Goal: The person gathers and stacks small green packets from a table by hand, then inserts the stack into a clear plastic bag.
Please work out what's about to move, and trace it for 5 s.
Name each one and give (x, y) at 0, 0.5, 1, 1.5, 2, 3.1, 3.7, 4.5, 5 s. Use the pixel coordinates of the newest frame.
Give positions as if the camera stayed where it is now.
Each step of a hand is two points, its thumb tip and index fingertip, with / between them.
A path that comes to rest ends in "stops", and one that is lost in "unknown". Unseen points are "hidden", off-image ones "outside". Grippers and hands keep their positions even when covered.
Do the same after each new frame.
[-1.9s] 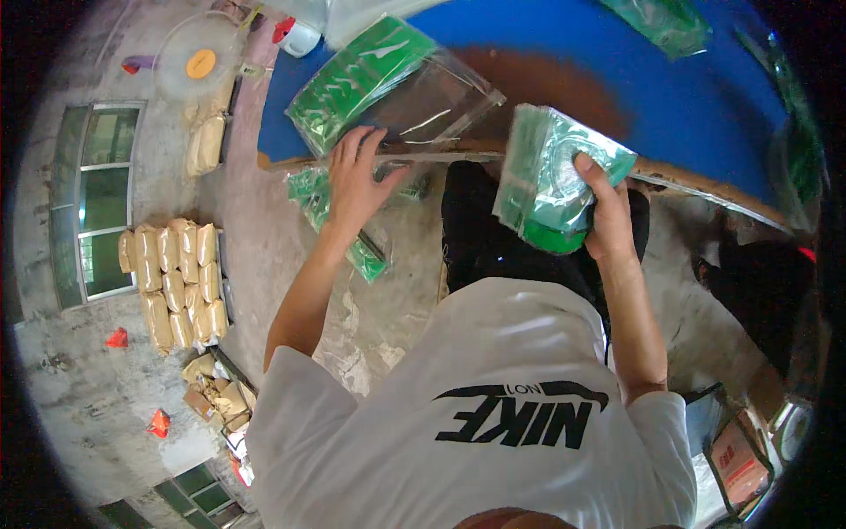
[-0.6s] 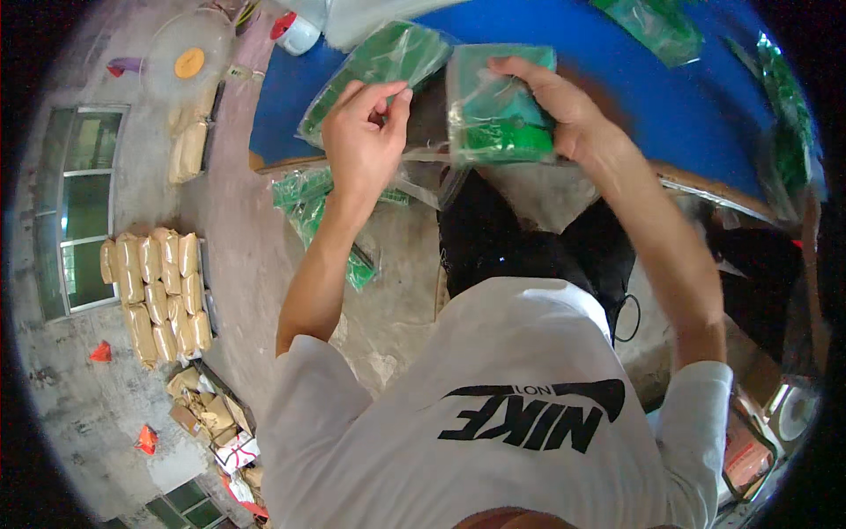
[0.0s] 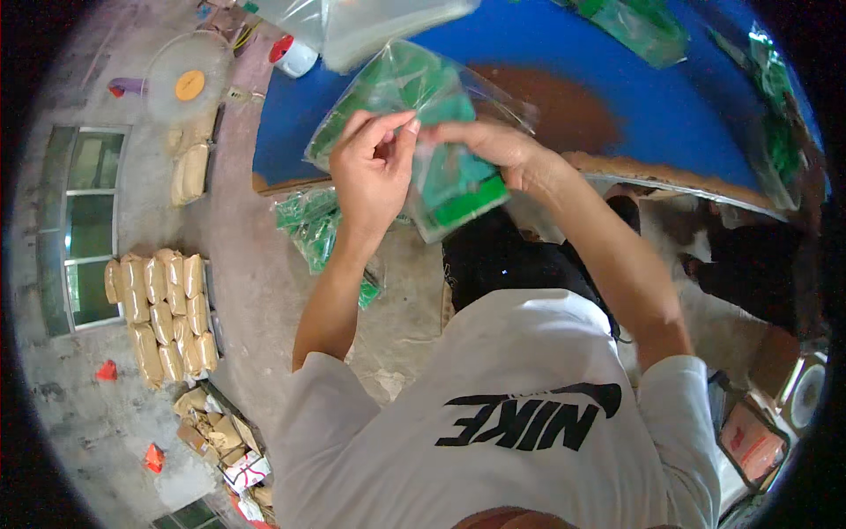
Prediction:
large clear plastic zip bag: (416, 112) (385, 137) (427, 128) (461, 100) (497, 93) (503, 108) (506, 106) (518, 105) (507, 108)
stack of small green packets: (456, 172) (407, 105) (413, 104) (434, 100) (465, 95) (477, 106) (474, 101) (477, 100) (459, 99)
left hand: (417, 122)/(412, 112) (378, 93)/(373, 89) (330, 99)/(345, 95) (380, 112)/(399, 98) (432, 104)/(425, 88) (440, 110)/(424, 85) (437, 79)/(418, 53) (449, 77)/(435, 49) (438, 85)/(424, 45)
right hand: (428, 124)/(421, 137) (404, 68)/(378, 98) (431, 68)/(412, 83) (451, 42)/(410, 69) (473, 49)/(441, 72) (553, 98)/(562, 111) (531, 40)/(537, 57) (527, 79)/(533, 81) (520, 60)/(508, 72)

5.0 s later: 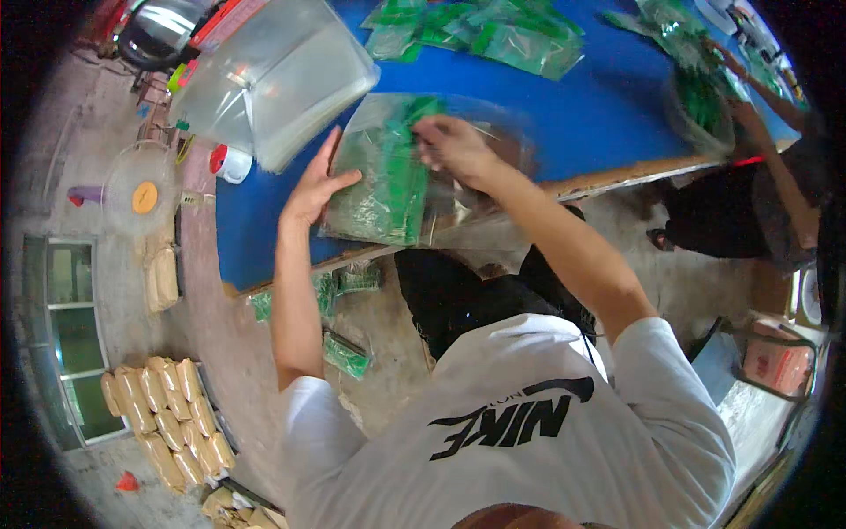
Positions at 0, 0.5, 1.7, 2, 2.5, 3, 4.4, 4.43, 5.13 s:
large clear plastic zip bag: (426, 172) (440, 179) (350, 191) stops
stack of small green packets: (383, 175) (401, 164) hidden hidden hidden hidden hidden hidden hidden
stack of small green packets: (698, 98) (698, 98) (507, 127) (506, 124) (507, 126) (500, 124) (492, 132) (494, 130) (470, 167)
left hand: (362, 168)/(342, 129) (420, 175)/(401, 124) (508, 171)/(475, 107) (513, 165)/(471, 102) (512, 171)/(464, 98) (510, 174)/(498, 128) (431, 145)/(461, 116) (431, 146)/(462, 115) (456, 156)/(485, 140)
right hand: (427, 123)/(420, 136) (639, 143)/(687, 129) (521, 171)/(528, 96) (518, 174)/(536, 88) (522, 190)/(529, 97) (575, 79)/(531, 62) (496, 180)/(550, 132) (498, 178)/(552, 131) (577, 151)/(556, 160)

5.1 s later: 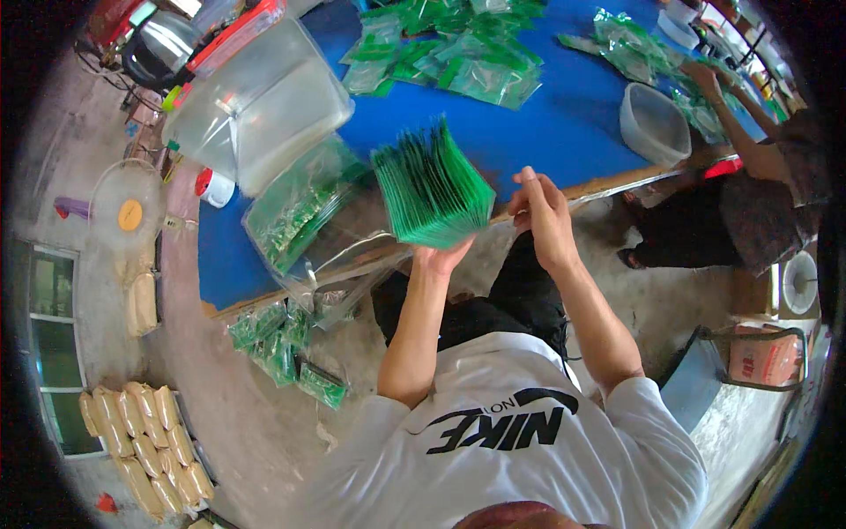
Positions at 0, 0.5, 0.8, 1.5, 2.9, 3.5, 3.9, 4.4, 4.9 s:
large clear plastic zip bag: (321, 222) (321, 222) (321, 222) (321, 222) (327, 223) (278, 243) stops
stack of small green packets: (432, 192) (477, 175) (478, 174) (463, 292) (540, 141) (492, 143) (448, 162) (466, 152) (466, 152)
left hand: (419, 183)/(446, 166) (435, 190)/(446, 170) (463, 214)/(462, 181) (437, 231)/(461, 215) (334, 170)/(296, 156) (345, 236)/(322, 218) (419, 255)/(434, 261) (408, 267)/(410, 260) (397, 268)/(398, 255)
right hand: (531, 170)/(513, 181) (479, 223)/(540, 153) (482, 222)/(534, 152) (494, 262)/(444, 273) (548, 161)/(557, 126) (492, 160)/(523, 90) (461, 194)/(461, 131) (450, 236)/(450, 183) (466, 221)/(465, 174)

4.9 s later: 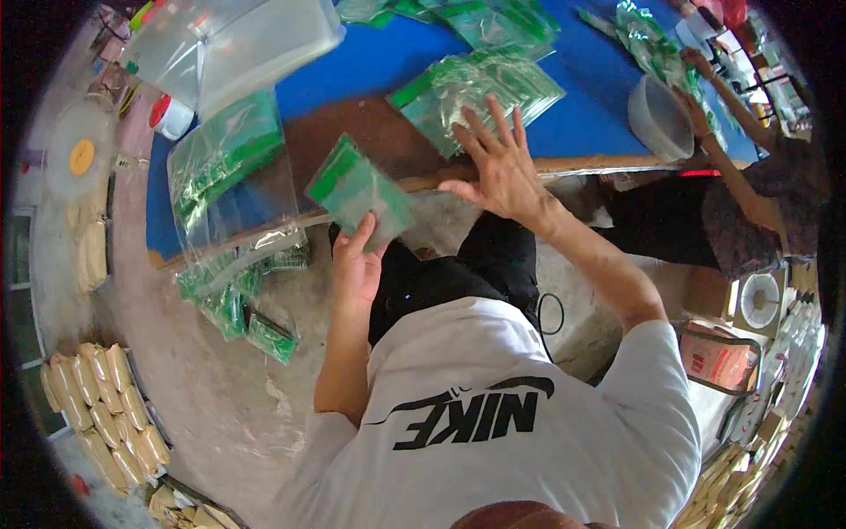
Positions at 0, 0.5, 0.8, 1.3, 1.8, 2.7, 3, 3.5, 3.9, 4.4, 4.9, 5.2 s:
fanned bunch of small green packets: (361, 193) (376, 197) (380, 192) (381, 194) (390, 196) (392, 193) (400, 191) (396, 193) (401, 189) (402, 192) (372, 217) (369, 213)
left hand: (368, 219)/(368, 205) (378, 218)/(380, 206) (389, 219)/(386, 204) (390, 223)/(388, 207) (395, 227)/(393, 210) (397, 230)/(396, 210) (404, 227)/(406, 208) (406, 223)/(403, 202) (405, 224)/(408, 205) (410, 229)/(409, 205) (378, 251)/(385, 221) (378, 250)/(376, 220)
right hand: (452, 174)/(459, 124) (449, 209)/(451, 149) (456, 184)/(465, 128) (463, 176)/(469, 129) (467, 175)/(476, 122) (475, 166)/(477, 122) (460, 207)/(445, 174) (469, 214)/(456, 175) (473, 226)/(457, 183) (466, 218)/(453, 188) (465, 201)/(466, 152) (458, 210)/(459, 161)

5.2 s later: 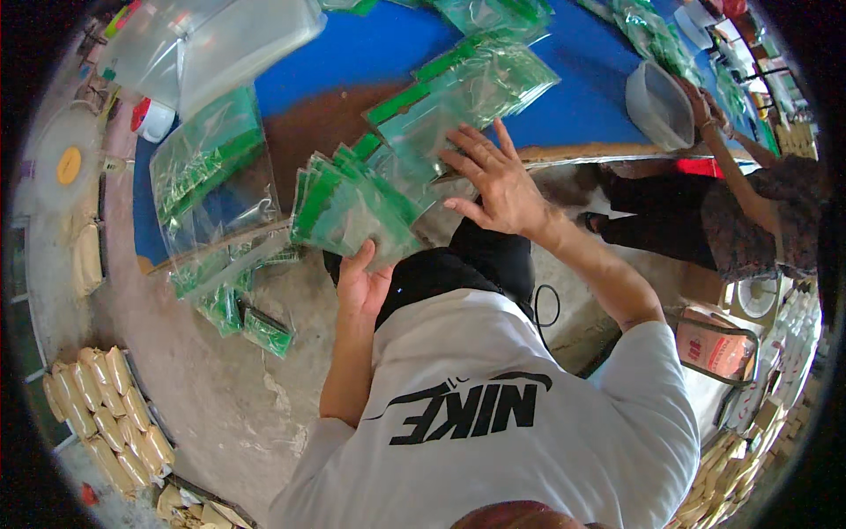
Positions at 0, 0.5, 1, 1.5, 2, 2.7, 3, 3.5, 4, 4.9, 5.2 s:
fanned bunch of small green packets: (357, 206) (353, 200) (369, 192) (385, 185) (391, 186) (394, 184) (392, 183) (374, 188) (380, 94) (366, 95) (361, 91)
left hand: (367, 245)/(365, 213) (369, 232)/(364, 203) (387, 231)/(381, 200) (397, 216)/(398, 195) (401, 203)/(404, 187) (403, 205)/(404, 188) (399, 202)/(403, 185) (393, 212)/(385, 189) (377, 131)/(356, 85) (379, 139)/(333, 86) (379, 130)/(344, 85)
right hand: (448, 201)/(449, 151) (436, 204)/(429, 157) (474, 161)/(478, 120) (478, 163)/(474, 124) (484, 158)/(487, 122) (494, 148)/(483, 118) (483, 175)/(478, 138) (429, 219)/(491, 130) (391, 142)/(414, 70) (386, 142)/(401, 75) (384, 143)/(404, 71)

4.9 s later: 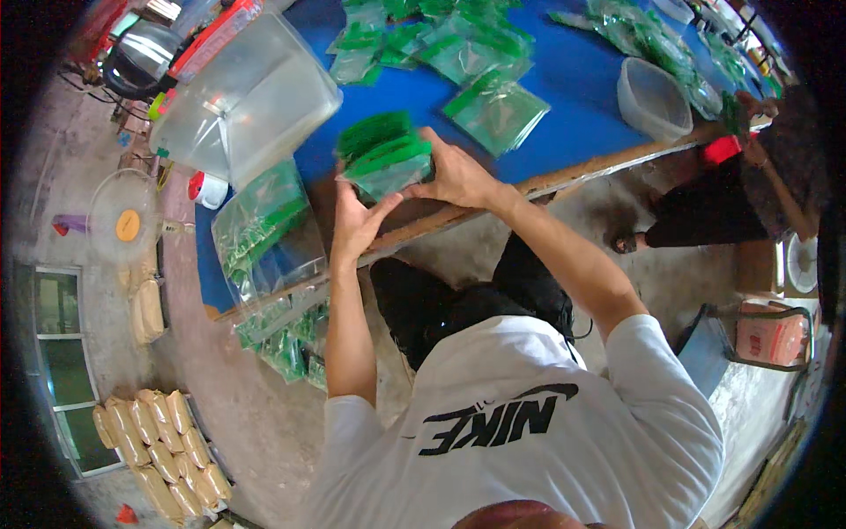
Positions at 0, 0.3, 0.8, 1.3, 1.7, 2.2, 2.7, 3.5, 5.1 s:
stack of small green packets: (496, 112) (496, 112) (496, 112) (496, 112) (468, 123) (476, 123) (470, 136) (484, 119) (484, 119)
fanned bunch of small green packets: (385, 156) (379, 154) (388, 168) (397, 221) (398, 239) (409, 240) (407, 246) (415, 241) (418, 230)
left hand: (403, 192)/(356, 152) (399, 185)/(365, 150) (412, 200)/(392, 172) (401, 258)/(402, 232) (392, 278)/(403, 248) (414, 267)/(408, 244) (406, 281)/(414, 251) (417, 285)/(413, 255) (418, 279)/(428, 247)
right hand: (409, 194)/(411, 133) (407, 195)/(412, 130) (417, 203)/(419, 145) (491, 103)/(507, 72) (477, 147)/(496, 91) (465, 268)/(439, 212) (468, 249)/(459, 183) (464, 262)/(444, 210) (484, 227)/(471, 201)

